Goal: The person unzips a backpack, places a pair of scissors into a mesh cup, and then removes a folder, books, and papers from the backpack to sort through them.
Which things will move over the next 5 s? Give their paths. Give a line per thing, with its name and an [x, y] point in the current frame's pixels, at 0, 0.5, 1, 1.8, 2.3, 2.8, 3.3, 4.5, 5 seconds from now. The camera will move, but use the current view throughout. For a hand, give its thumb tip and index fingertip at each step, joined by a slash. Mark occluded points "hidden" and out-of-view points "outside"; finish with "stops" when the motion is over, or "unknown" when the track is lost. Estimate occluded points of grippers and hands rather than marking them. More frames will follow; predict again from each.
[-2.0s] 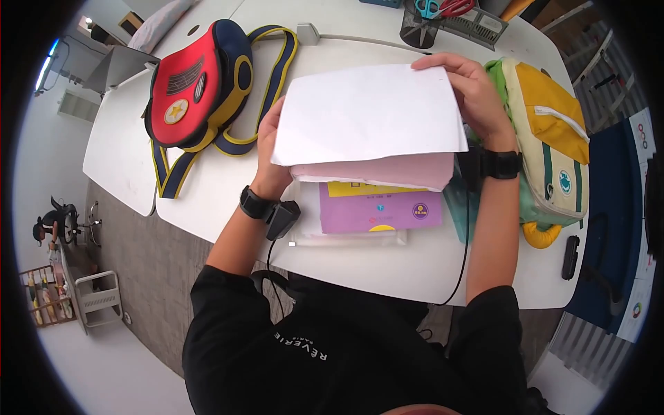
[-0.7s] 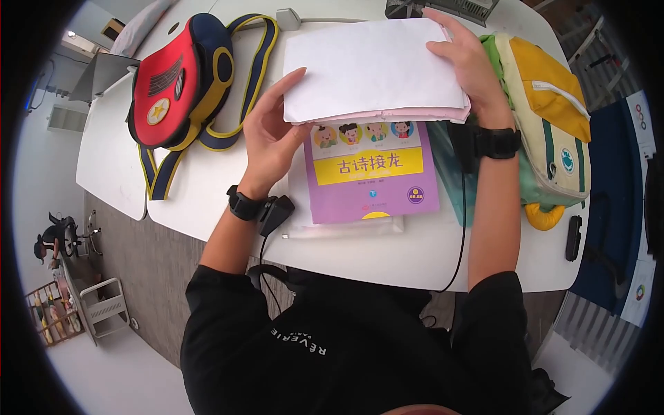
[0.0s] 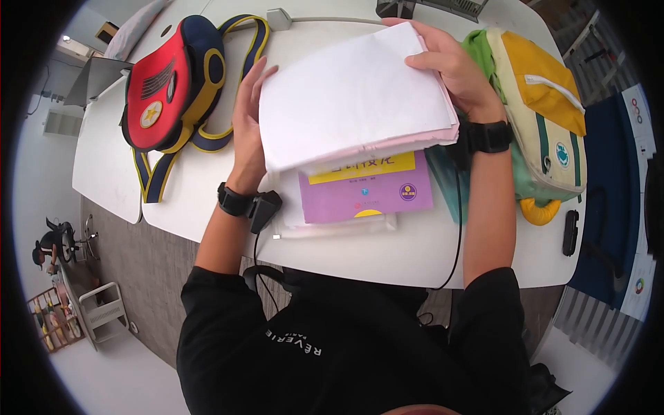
thick folded stack of white and pink forms: [355, 99] [336, 91] [338, 84] [341, 80] [341, 77] [335, 72] [326, 66] [344, 90] [337, 87]
left hand: [290, 100]/[270, 62] [274, 91]/[279, 82] [281, 93]/[286, 84] [274, 92]/[280, 77] [273, 92]/[279, 78] [269, 91]/[275, 77] [260, 90]/[266, 77] [275, 92]/[285, 79] [272, 100]/[281, 78]
right hand: [411, 58]/[386, 27] [419, 36]/[382, 32] [391, 58]/[385, 48] [401, 54]/[394, 43] [402, 50]/[406, 47] [400, 63]/[424, 73] [399, 87]/[427, 90] [407, 44]/[407, 57] [403, 24]/[382, 27]

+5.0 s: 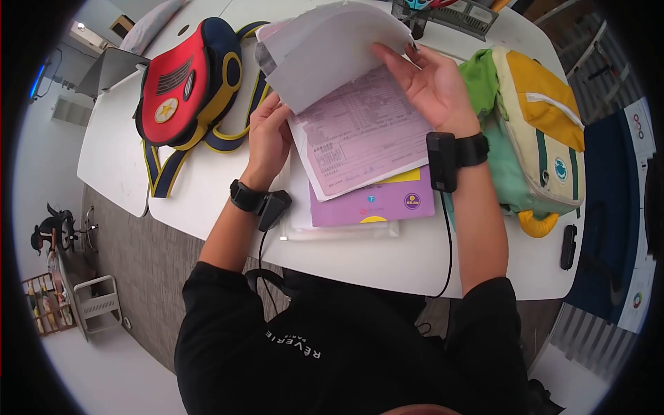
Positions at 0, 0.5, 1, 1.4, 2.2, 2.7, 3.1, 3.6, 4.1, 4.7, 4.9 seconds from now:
thick folded stack of white and pink forms: [351, 99] [349, 106] [350, 102] [349, 105] [357, 102] [348, 99] [333, 87] [324, 84] stops
left hand: [288, 106]/[298, 86] [279, 106]/[299, 79] [299, 106]/[299, 81] [290, 105]/[293, 86] [297, 104]/[297, 77] [294, 101]/[286, 77] [279, 96]/[271, 76] stops
right hand: [415, 42]/[395, 43] [414, 50]/[402, 57] [441, 46]/[439, 70] [429, 62]/[418, 59] [409, 58]/[409, 62] [404, 58]/[392, 51] [487, 87]/[476, 87] [422, 299]/[439, 300] [427, 321]/[429, 296] [423, 348]/[427, 309] [441, 346]/[448, 321]

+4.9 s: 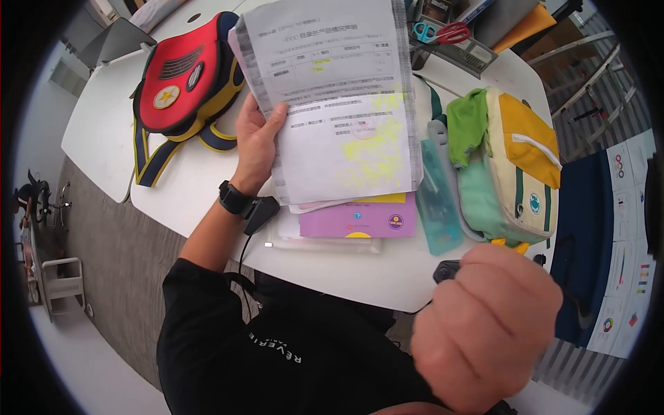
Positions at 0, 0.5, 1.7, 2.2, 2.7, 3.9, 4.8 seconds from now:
thick folded stack of white and pink forms: [334, 102] [337, 99] [367, 142] [373, 149] [356, 130] [360, 165] [374, 155]
translucent zip folder: [288, 224] [288, 224] [288, 224] [288, 224] [288, 224] [283, 185] [257, 119]
folded white sheet with pink slips: hidden hidden hidden hidden hidden [293, 185] [280, 107]
purple book: [358, 217] [358, 217] [358, 217] [358, 217] [358, 217] [358, 217] [349, 171]
left hand: [284, 104]/[278, 82] [287, 105]/[280, 81] [294, 120]/[308, 109] [281, 121]/[309, 105] [282, 104]/[285, 79] [288, 122]/[282, 103] [225, 87]/[214, 72]
right hand: [434, 339]/[446, 312] [437, 91]/[434, 76] [424, 100]/[409, 91] [447, 92]/[417, 85] [416, 100]/[406, 80] [395, 185]/[416, 163] [413, 165]/[415, 158]

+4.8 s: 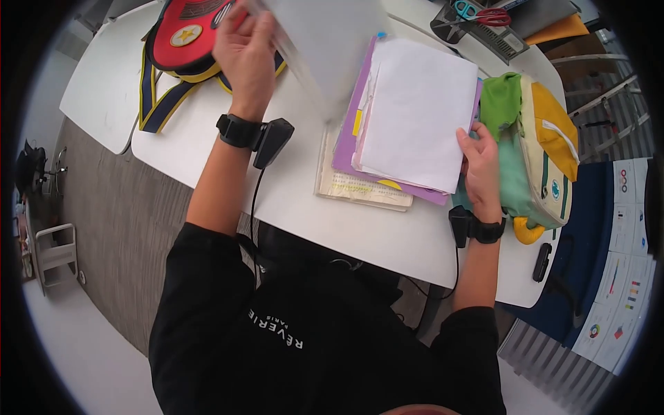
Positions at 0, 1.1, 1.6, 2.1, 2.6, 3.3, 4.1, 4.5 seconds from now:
thick folded stack of white and pink forms: [417, 114] [400, 119] stops
translucent zip folder: [324, 44] [547, 24] [521, 7] [490, 1] [484, 7] outside outside outside
folded white sheet with pink slips: [330, 47] [476, 21] hidden hidden hidden hidden [486, 18] [487, 15]
left hand: [270, 17]/[258, 2] outside outside outside outside [453, 4]/outside [456, 33]/[477, 24] [456, 35]/[476, 24]
right hand: [457, 130]/[455, 124] [512, 34]/[509, 29] [502, 31]/[498, 22] [505, 46]/[493, 28] [494, 51]/[490, 43] [470, 32]/[465, 19] [534, 28]/[530, 19] [560, 46]/[549, 33]

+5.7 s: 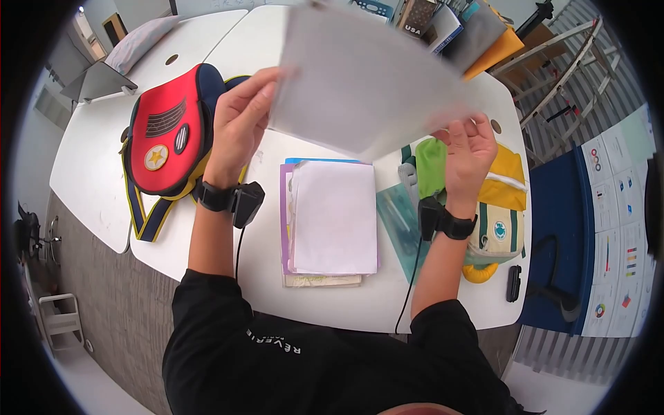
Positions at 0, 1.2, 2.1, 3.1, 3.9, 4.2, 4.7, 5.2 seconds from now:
translucent zip folder: [368, 83] [313, 197] [313, 197] [313, 197] [313, 197] [313, 197] [315, 200] [316, 187]
folded white sheet with pink slips: [358, 88] [294, 119] [321, 117] [391, 94] [293, 134] [313, 137] [408, 219] [409, 232]
left hand: [275, 91]/[294, 72] [267, 83]/[254, 64] [309, 100]/[312, 92] [281, 101]/[276, 107] [304, 99]/[325, 106] [314, 108]/[327, 102] [283, 163]/[261, 166] [271, 166]/[267, 171]
right hand: [449, 117]/[445, 107] [347, 160]/[368, 99] [355, 137]/[350, 112] [465, 125]/[444, 94] [313, 180]/[319, 133] [367, 127]/[368, 109] [440, 177]/[455, 156] [435, 209]/[444, 197]

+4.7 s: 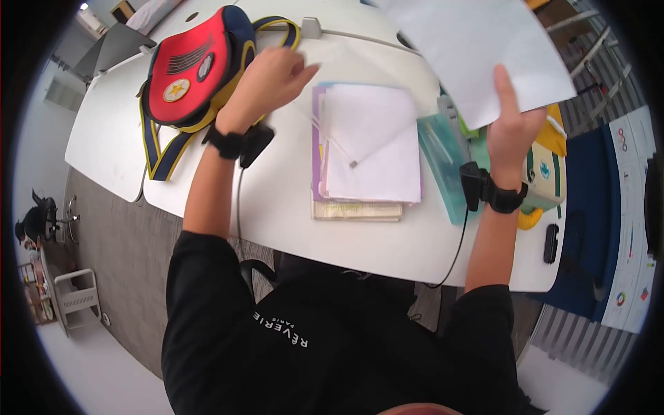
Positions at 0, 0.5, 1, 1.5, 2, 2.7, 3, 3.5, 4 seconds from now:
thick folded stack of white and pink forms: [371, 143] [371, 143] [371, 143] [371, 143] [371, 143] [373, 145] [374, 144] [398, 138] [440, 107]
translucent zip folder: [355, 104] [353, 104] [296, 61] [286, 57] [261, 53] [275, 59] [281, 55] [291, 74] [240, 71]
folded white sheet with pink slips: [482, 50] [468, 108] [467, 110] [414, 117] [372, 67] [355, 66] stops
left hand: [319, 68]/[293, 74] [303, 84]/[298, 92] [238, 72]/[236, 68] [232, 72]/[224, 59] [249, 77]/[221, 59] [268, 81]/[230, 55] [268, 79]/[232, 55] [270, 81]/[231, 54] [236, 77]/[198, 59]
right hand: [491, 75]/[503, 60] [483, 127]/[491, 119] [476, 130]/[486, 120] [455, 140]/[465, 114] [419, 76]/[414, 63] [401, 129]/[425, 138] [410, 127]/[423, 132] [431, 113]/[431, 96] [476, 88]/[477, 77]

